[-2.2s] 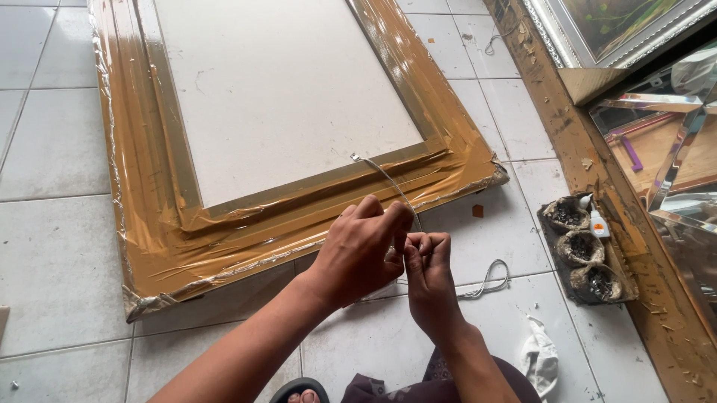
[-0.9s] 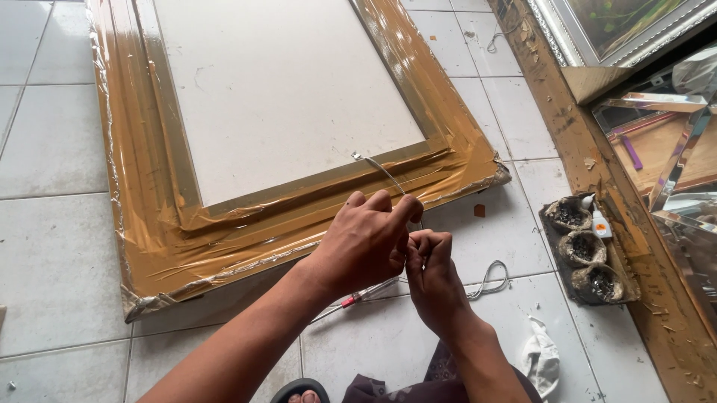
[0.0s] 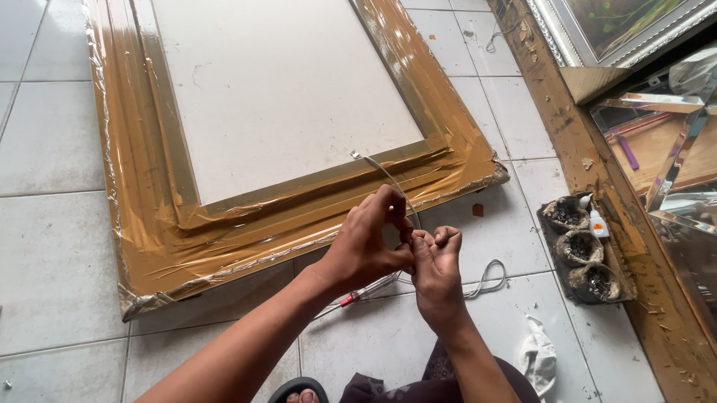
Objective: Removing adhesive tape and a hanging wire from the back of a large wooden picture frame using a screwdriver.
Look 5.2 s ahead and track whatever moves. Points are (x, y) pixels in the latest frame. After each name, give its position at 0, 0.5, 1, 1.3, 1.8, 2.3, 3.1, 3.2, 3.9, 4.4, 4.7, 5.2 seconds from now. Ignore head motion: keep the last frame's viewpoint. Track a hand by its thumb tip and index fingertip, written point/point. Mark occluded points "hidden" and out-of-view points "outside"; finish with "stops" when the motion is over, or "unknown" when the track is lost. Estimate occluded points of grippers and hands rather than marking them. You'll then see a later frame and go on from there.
left hand: (413, 253)/(404, 216) (402, 241)/(408, 206) (402, 239)/(409, 207) (405, 239)/(407, 212) (410, 250)/(399, 212) (405, 246)/(409, 210) (402, 255)/(408, 215) (399, 251)/(407, 216) (406, 248)/(407, 218) (408, 243)/(411, 222) (406, 259)/(405, 216) (393, 250)/(398, 236)

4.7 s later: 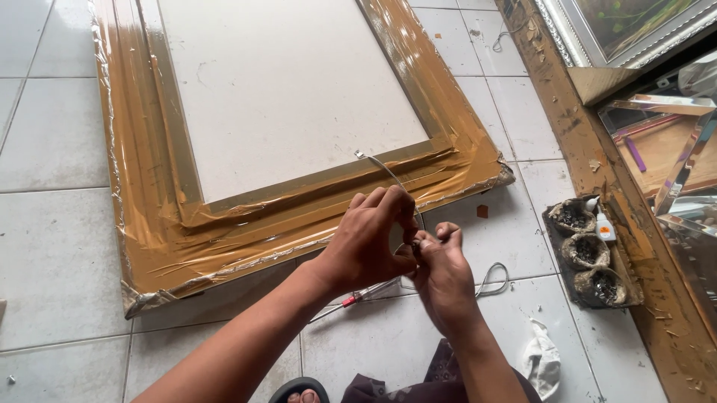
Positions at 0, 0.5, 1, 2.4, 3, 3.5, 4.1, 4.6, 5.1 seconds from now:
thin gray hanging wire: (420, 235) (420, 235) (420, 236) (419, 236) (414, 239) (409, 241) (413, 243) (412, 255) (400, 255)
left hand: (409, 257)/(410, 214) (397, 248)/(402, 234) (397, 251)/(391, 245) (394, 251)/(388, 245) (391, 245)/(391, 241) (390, 246)/(390, 242) (333, 226)/(323, 226) (267, 192)/(279, 205) (391, 269)/(385, 239)
right hand: (423, 242)/(437, 233) (413, 240)/(431, 235) (409, 243)/(424, 240) (394, 243)/(389, 243) (400, 242)/(390, 248) (406, 249)/(402, 243) (461, 250)/(458, 248) (482, 243)/(482, 241) (422, 241)/(416, 233)

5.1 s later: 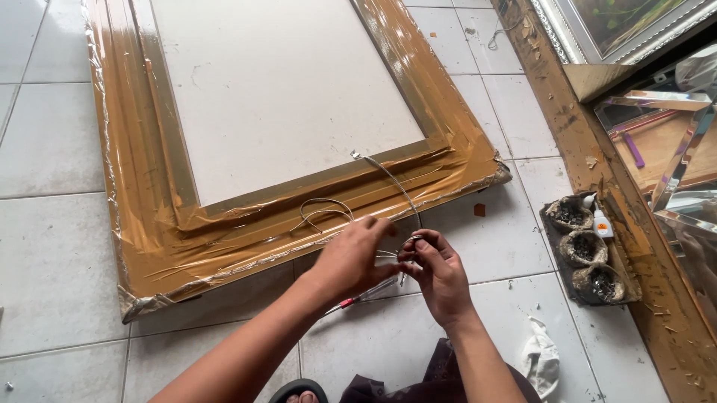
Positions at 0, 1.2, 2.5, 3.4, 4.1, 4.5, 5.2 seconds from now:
thin gray hanging wire: (399, 255) (425, 241) (403, 254) (453, 249) (457, 246) (436, 249) (421, 242)
left hand: (390, 269)/(384, 240) (347, 218)/(347, 216) (325, 197)/(331, 196) (406, 261)/(401, 236) (399, 259)/(400, 246) (374, 225)/(381, 251) (377, 242)/(391, 239)
right hand: (421, 241)/(415, 233) (476, 243)/(495, 236) (418, 270)/(415, 270) (509, 261)/(510, 259) (560, 303)/(558, 292) (466, 233)/(469, 220) (404, 254)/(380, 261)

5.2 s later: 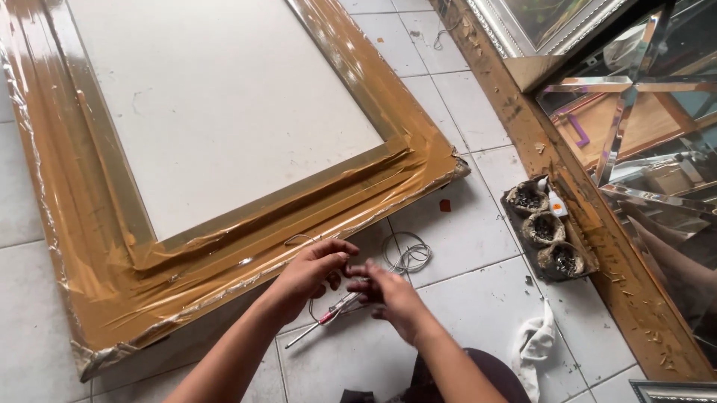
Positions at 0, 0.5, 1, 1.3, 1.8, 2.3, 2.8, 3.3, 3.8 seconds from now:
thin gray hanging wire: (387, 252) (380, 257) (376, 259) (378, 258) (366, 258) stops
left hand: (343, 259)/(357, 253) (339, 279)/(348, 273) (344, 263)/(351, 258) (350, 265)/(358, 255) (338, 262)/(342, 252) (345, 258)/(343, 244) (350, 271)/(347, 240) (353, 271)/(350, 237) (352, 259)/(350, 227)
right hand: (372, 267)/(350, 277) (371, 267)/(361, 263) (372, 256)/(349, 253) (367, 257)/(345, 251) (368, 259)/(361, 246) (361, 264)/(358, 254) (363, 268)/(359, 258) (364, 268)/(363, 261) (366, 266)/(365, 258)

